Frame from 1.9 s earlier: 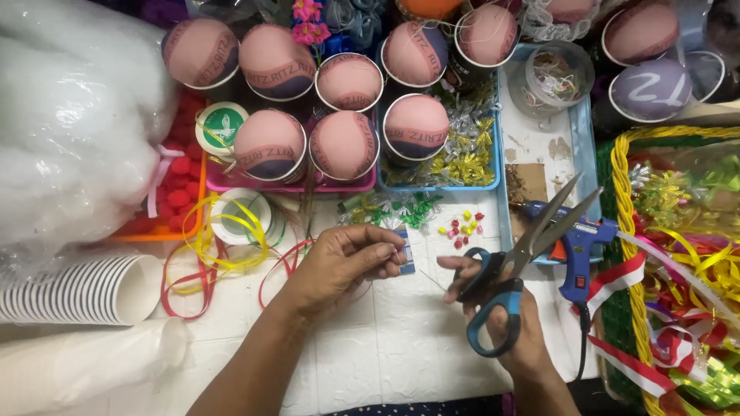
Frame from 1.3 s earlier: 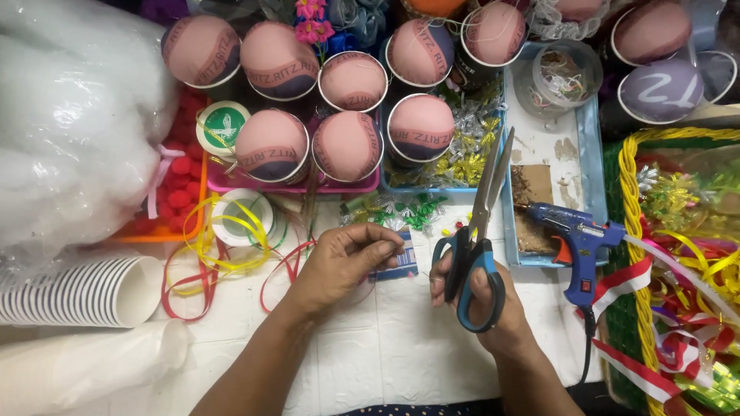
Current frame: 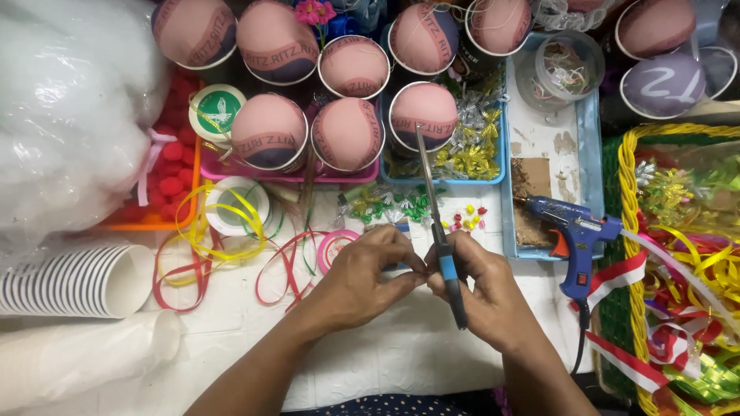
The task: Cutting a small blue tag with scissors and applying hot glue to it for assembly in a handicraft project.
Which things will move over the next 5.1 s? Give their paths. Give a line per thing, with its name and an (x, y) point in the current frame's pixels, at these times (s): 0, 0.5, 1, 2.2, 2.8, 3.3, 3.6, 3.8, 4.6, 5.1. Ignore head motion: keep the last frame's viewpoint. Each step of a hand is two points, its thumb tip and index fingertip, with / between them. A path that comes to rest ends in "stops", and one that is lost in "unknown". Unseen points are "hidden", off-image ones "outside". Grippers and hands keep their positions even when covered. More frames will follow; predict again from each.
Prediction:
blue-handled scissors: (439, 235) (460, 224) (470, 224) (440, 314) (435, 309) (437, 309) (449, 303) (454, 301) (509, 219) (480, 153)
left hand: (422, 279)/(424, 276) (410, 263)/(410, 269) (405, 263)/(413, 258) (386, 235)/(379, 222) (390, 241)/(380, 226) (392, 242)/(379, 227) (385, 236)/(391, 223) (382, 232)/(394, 219) (386, 231)/(395, 215) (388, 227)/(397, 213)
right hand: (430, 275)/(430, 272) (451, 264)/(450, 261) (457, 263)/(455, 260) (447, 350)/(442, 357) (441, 343)/(438, 350) (441, 342)/(448, 350) (463, 338)/(443, 345) (467, 337)/(445, 344) (508, 259)/(523, 262) (478, 175)/(509, 176)

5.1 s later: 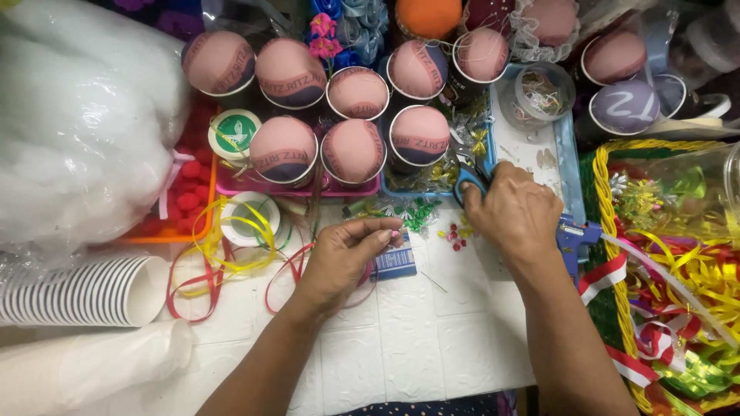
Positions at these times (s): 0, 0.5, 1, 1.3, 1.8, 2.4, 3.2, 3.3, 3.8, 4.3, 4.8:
blue hot glue gun: (571, 237) (571, 237) (571, 237) (571, 237) (558, 237) (624, 251) (624, 288) (619, 287) (567, 297) (534, 304) (519, 307)
small blue cardboard tag: (394, 258) (394, 258) (394, 258) (394, 258) (394, 258) (394, 258) (394, 258) (394, 258) (394, 258) (418, 279) (418, 278)
small silver ribbon bow: (398, 229) (395, 229) (407, 227) (406, 228) (401, 228) (402, 225) (409, 244) (417, 250) (420, 257) stops
left hand: (391, 234)/(399, 222) (385, 232)/(391, 216) (382, 232)/(397, 220) (383, 234)/(395, 222) (375, 233)/(385, 220) (375, 229)/(384, 218) (382, 242)/(393, 235) (390, 246)/(402, 240) (414, 289)/(422, 282) (417, 285)/(418, 274) (410, 277)/(412, 268)
right hand: (472, 186)/(499, 187) (459, 235)/(464, 215) (442, 338)/(442, 306) (583, 292)/(596, 275) (564, 275)/(566, 269) (611, 296)/(607, 272) (596, 317)/(605, 298) (593, 318)/(603, 293) (558, 327)/(561, 304) (529, 334)/(524, 318) (516, 336)/(513, 320)

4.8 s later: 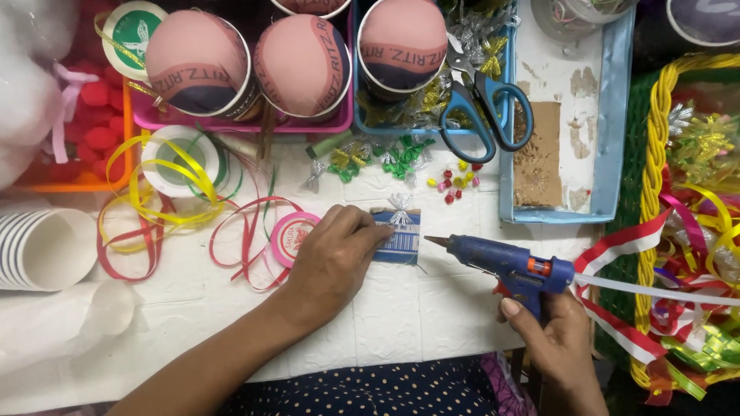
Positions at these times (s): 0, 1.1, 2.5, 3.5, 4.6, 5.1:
blue hot glue gun: (517, 268) (586, 267) (589, 256) (563, 246) (537, 252) (530, 250)
sewing needle with thread: (422, 268) hidden (405, 102) (300, 21) (299, 46) (299, 46)
left hand: (386, 236)/(389, 226) (426, 260)/(422, 271) (398, 122)/(399, 109) (287, 31)/(295, 23) (390, 204)/(387, 209) (378, 241)/(370, 212)
right hand: (508, 302)/(508, 282) (563, 296)/(566, 278) (569, 287)/(573, 262) (553, 279)/(556, 263) (525, 285)/(524, 273) (520, 283)/(522, 270)

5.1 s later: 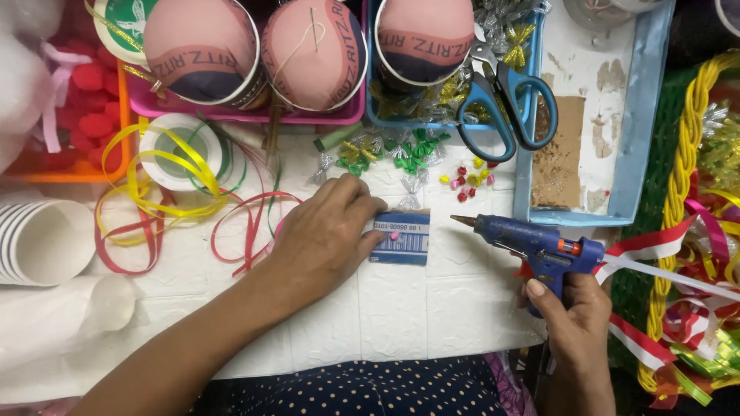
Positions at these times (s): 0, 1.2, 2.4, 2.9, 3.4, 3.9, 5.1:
blue hot glue gun: (543, 250) (520, 260) (516, 260) (513, 263) (497, 270) stops
small blue cardboard tag: (400, 237) (412, 236) (424, 231) stops
tiny pink bead: (394, 236) (406, 234) (409, 236) (412, 239) (413, 237) (413, 236) (417, 232)
left hand: (387, 237)/(379, 206) (399, 237)/(394, 234) (403, 239)/(401, 233) (403, 245)/(405, 235) (407, 247)/(406, 235) (405, 245)/(407, 234) (407, 231)/(401, 239)
right hand: (531, 282)/(533, 268) (512, 294)/(518, 265) (509, 294)/(514, 265) (507, 297)/(513, 268) (498, 304)/(499, 281) stops

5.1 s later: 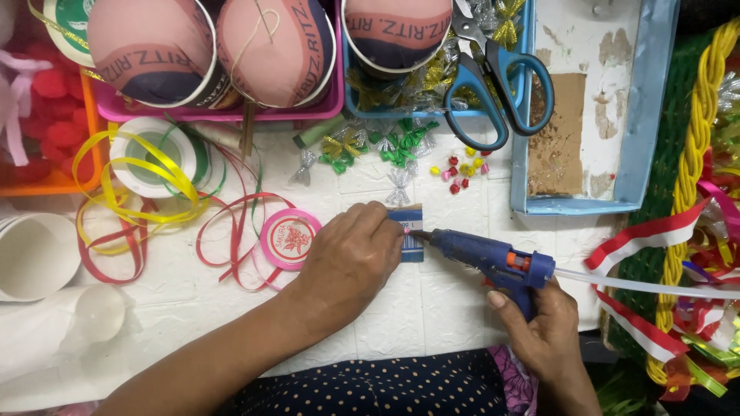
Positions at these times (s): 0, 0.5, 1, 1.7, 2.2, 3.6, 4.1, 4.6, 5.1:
blue hot glue gun: (499, 261) (497, 264) (494, 266) (479, 276) (479, 276) (479, 280) (508, 274) (519, 272) (521, 272)
right hand: (494, 296)/(500, 271) (493, 298)/(499, 277) (489, 299)/(492, 277) (483, 304)/(498, 284) (483, 305)/(498, 282) (475, 297)/(484, 295) (497, 302)/(509, 277) (506, 297)/(517, 273) (505, 297)/(516, 273)

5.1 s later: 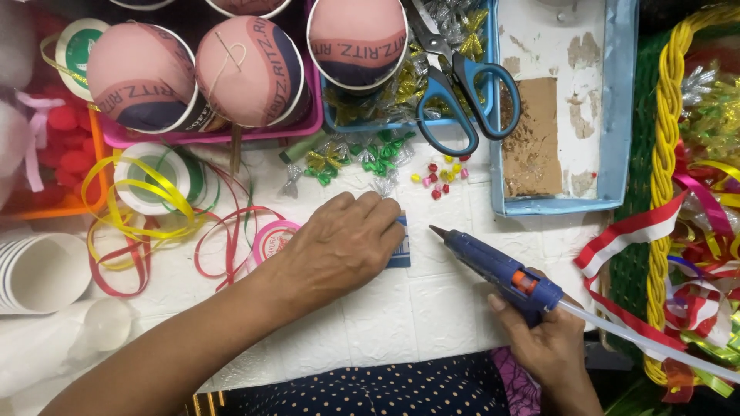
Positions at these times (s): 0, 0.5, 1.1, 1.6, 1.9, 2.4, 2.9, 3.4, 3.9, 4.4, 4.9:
blue hot glue gun: (510, 274) (509, 271) (505, 271) (508, 269) (509, 268) (507, 268) (501, 280) (492, 278) (479, 276) (472, 279) (469, 278)
small blue cardboard tag: (398, 245) (398, 245) (398, 245) (396, 229) (398, 230) (390, 227) (386, 238) stops
tiny pink bead: hidden hidden hidden hidden hidden (386, 212) (388, 225) stops
left hand: (383, 224)/(382, 237) (392, 221)/(389, 234) (394, 212)/(375, 225) (392, 200)/(389, 204) (389, 222)/(384, 226) (378, 212)/(380, 210) (379, 227)/(381, 226) (385, 230)/(377, 227) (387, 226)/(373, 231) stops
right hand: (495, 299)/(506, 275) (497, 299)/(506, 280) (493, 296)/(504, 271) (496, 295)/(499, 286) (496, 295)/(501, 283) (494, 295)/(499, 279) (493, 308)/(495, 286) (484, 306)/(488, 287) (472, 304)/(486, 272) (465, 302)/(475, 293) (462, 299)/(474, 302)

